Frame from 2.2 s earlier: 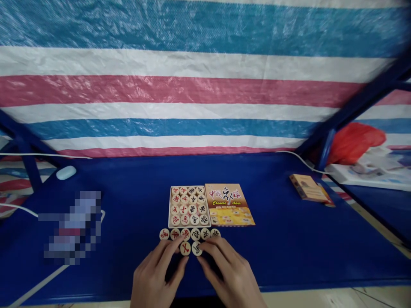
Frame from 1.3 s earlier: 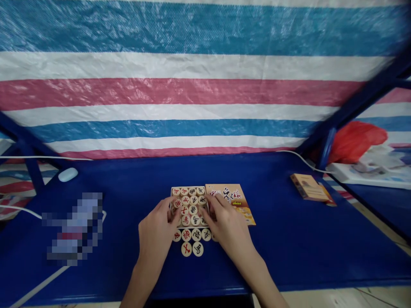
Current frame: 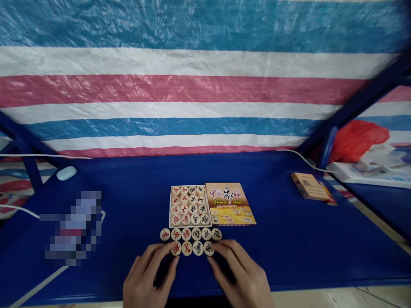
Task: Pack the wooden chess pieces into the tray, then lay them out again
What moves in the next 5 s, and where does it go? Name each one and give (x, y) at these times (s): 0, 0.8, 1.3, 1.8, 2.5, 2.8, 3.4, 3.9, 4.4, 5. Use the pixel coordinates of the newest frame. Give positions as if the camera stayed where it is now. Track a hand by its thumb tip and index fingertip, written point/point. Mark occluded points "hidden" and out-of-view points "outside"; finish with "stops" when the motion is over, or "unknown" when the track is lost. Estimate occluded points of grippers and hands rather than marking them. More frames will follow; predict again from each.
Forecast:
round wooden chess piece, red character: hidden (183, 200) (175, 208) (163, 254) (165, 250) stops
round wooden chess piece, black character: hidden (198, 201) (197, 206) (221, 252) (220, 248) stops
round wooden chess piece, red character: hidden hidden hidden hidden hidden (176, 192) (175, 221) (182, 241) (190, 265) (190, 264)
round wooden chess piece, black character: hidden hidden hidden hidden hidden (201, 190) (205, 222) (200, 269) (201, 264) (202, 264)
left hand: (172, 257)/(173, 243) (181, 206)/(184, 198) (179, 213)/(178, 203) (160, 260)/(160, 247) (165, 233)/(163, 224) (176, 197)/(177, 190) (175, 230)/(175, 216) unknown
right hand: (216, 261)/(212, 247) (198, 209)/(195, 199) (201, 213)/(199, 203) (227, 263)/(224, 246) (225, 237)/(223, 219) (204, 201)/(202, 186) (208, 229)/(205, 215) (208, 278)/(203, 262) (212, 266)/(208, 264) (197, 196)/(195, 189)

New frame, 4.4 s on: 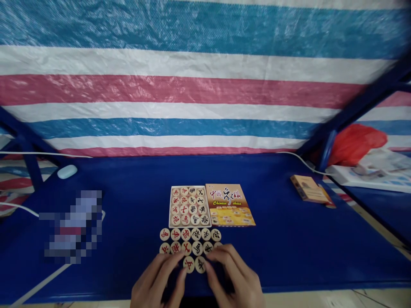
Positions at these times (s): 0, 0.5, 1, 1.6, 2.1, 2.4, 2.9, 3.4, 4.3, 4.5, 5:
round wooden chess piece, red character: hidden (187, 196) (187, 197) (175, 234) (176, 245) (177, 252) (178, 264) stops
round wooden chess piece, black character: hidden (195, 192) (196, 193) (209, 229) (215, 266) stops
left hand: (178, 267)/(184, 253) (184, 199)/(186, 193) (186, 200)/(188, 196) (173, 242)/(174, 227) unknown
right hand: (211, 266)/(207, 264) (197, 196)/(195, 190) (197, 194)/(196, 194) (217, 240)/(212, 229) (225, 279)/(219, 270) (223, 277)/(217, 266) (202, 202)/(198, 200) (195, 199)/(197, 199) stops

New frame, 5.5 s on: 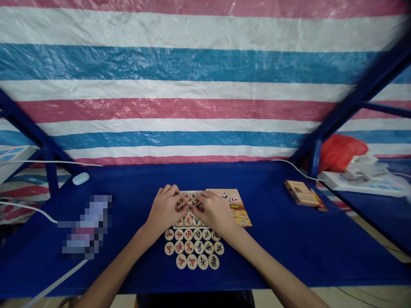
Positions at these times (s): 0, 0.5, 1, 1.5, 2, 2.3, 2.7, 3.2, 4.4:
round wooden chess piece, red character: (187, 204) (186, 204) (186, 207) (186, 207) (164, 226) (183, 234) (188, 234) stops
round wooden chess piece, black character: (194, 204) (194, 203) (194, 207) (194, 209) (212, 229) (204, 238) (199, 235) stops
left hand: (186, 204)/(183, 204) (186, 203)/(183, 203) (187, 210)/(183, 208) (185, 211)/(185, 206) (164, 234)/(163, 222) (179, 240)/(183, 228) (186, 240)/(190, 229) (177, 234)/(183, 228) (187, 201)/(186, 196)
right hand: (194, 204)/(200, 207) (195, 203)/(200, 207) (196, 210)/(198, 206) (195, 213)/(196, 208) (214, 236)/(211, 223) (208, 243)/(205, 230) (203, 242)/(198, 227) (206, 240)/(201, 228) (195, 200)/(196, 196)

